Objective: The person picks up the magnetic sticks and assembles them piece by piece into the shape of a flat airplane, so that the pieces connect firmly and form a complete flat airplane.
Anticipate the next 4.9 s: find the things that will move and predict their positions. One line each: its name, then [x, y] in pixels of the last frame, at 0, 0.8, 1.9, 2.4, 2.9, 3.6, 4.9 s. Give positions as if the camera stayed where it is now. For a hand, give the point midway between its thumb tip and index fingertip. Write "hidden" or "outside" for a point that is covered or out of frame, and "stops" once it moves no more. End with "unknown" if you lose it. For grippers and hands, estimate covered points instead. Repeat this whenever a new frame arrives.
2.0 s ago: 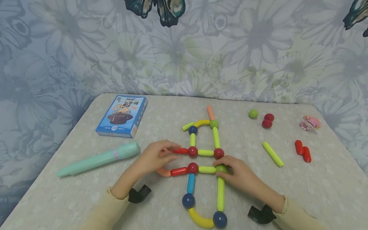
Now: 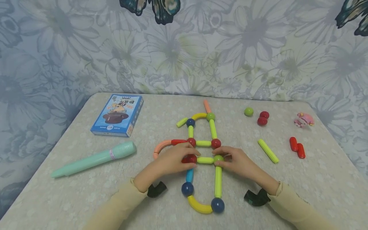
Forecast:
long peach magnetic stick: [208, 107] [207, 107] [209, 98] [233, 127] [236, 151] [234, 148] [234, 148]
right hand: [208, 159] [204, 109] [206, 103] [232, 134] [236, 156] [236, 150] [256, 151]

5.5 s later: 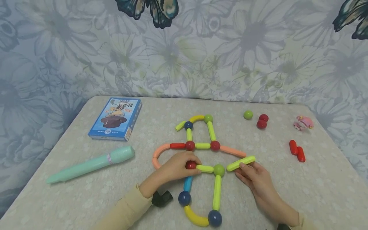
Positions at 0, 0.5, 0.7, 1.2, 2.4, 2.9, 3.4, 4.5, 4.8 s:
green magnetic ball: [248, 115] [248, 115] [248, 115] [248, 115] [253, 120] [256, 157] [253, 158] stops
right hand: [236, 161] [232, 164] [231, 167] [247, 170] [247, 121] [252, 155] [248, 156] [245, 154] [245, 153]

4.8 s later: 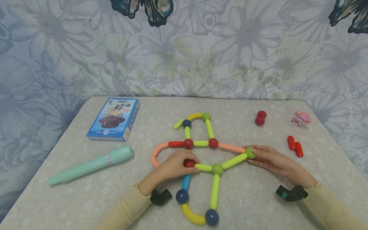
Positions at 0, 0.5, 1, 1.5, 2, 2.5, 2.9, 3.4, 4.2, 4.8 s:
magnetic stick-and-ball airplane frame: [201, 144] [201, 144] [201, 143] [196, 142] [191, 142] stops
long peach magnetic stick: [232, 148] [232, 148] [232, 148] [226, 149] [220, 148] stops
long lime magnetic stick: [235, 161] [235, 161] [235, 161] [228, 162] [222, 161] stops
green magnetic ball: [251, 153] [250, 153] [249, 155] [243, 155] [238, 155] stops
short lime magnetic stick: [179, 124] [179, 124] [179, 124] [175, 123] [172, 122] [171, 121] [171, 121] [170, 121] [191, 108] [256, 149]
left hand: [195, 168] [195, 167] [195, 168] [189, 167] [183, 165] stops
right hand: [243, 150] [244, 149] [244, 151] [240, 152] [234, 151] [227, 133] [172, 114] [166, 121] [188, 110] [252, 149]

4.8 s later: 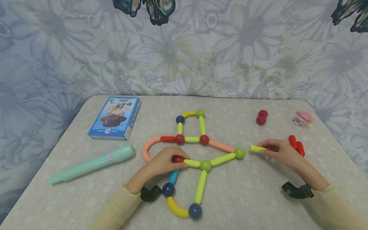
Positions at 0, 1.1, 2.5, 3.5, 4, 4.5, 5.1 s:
red magnetic ball: [261, 120] [261, 120] [262, 147] stops
short red magnetic stick: [300, 149] [300, 149] [300, 149] [300, 148] [279, 154] [256, 161] [250, 160]
right hand: [253, 149] [258, 124] [258, 144] [293, 145] unknown

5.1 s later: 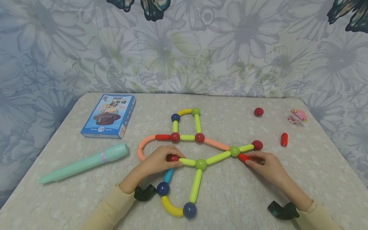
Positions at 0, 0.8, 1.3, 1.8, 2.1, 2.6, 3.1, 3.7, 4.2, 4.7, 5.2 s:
red magnetic ball: [259, 112] [259, 112] [259, 112] [258, 112] [257, 114] [271, 141] [262, 169] [260, 164] stops
short red magnetic stick: [284, 139] [284, 139] [284, 139] [284, 139] [284, 139] [284, 139] [284, 139] [284, 139] [284, 139] [284, 139] [288, 148]
right hand: [240, 159] [244, 162] [252, 149] [253, 107] [251, 113] [265, 139] [257, 167] [256, 162] [257, 162] [287, 131] [279, 144]

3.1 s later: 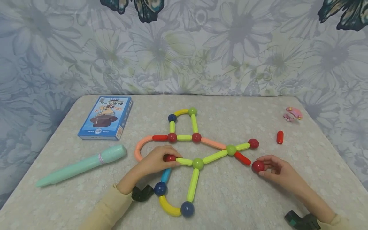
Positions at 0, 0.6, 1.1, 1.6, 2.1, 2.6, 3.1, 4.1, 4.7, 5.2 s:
short red magnetic stick: [280, 137] [280, 137] [280, 137] [280, 137] [283, 145] [270, 149] [261, 151] [254, 154] [253, 151] [253, 151]
right hand: [253, 165] [253, 160] [253, 160] [282, 129] [275, 142] [264, 144] [255, 146] [250, 150] [250, 142] [247, 142]

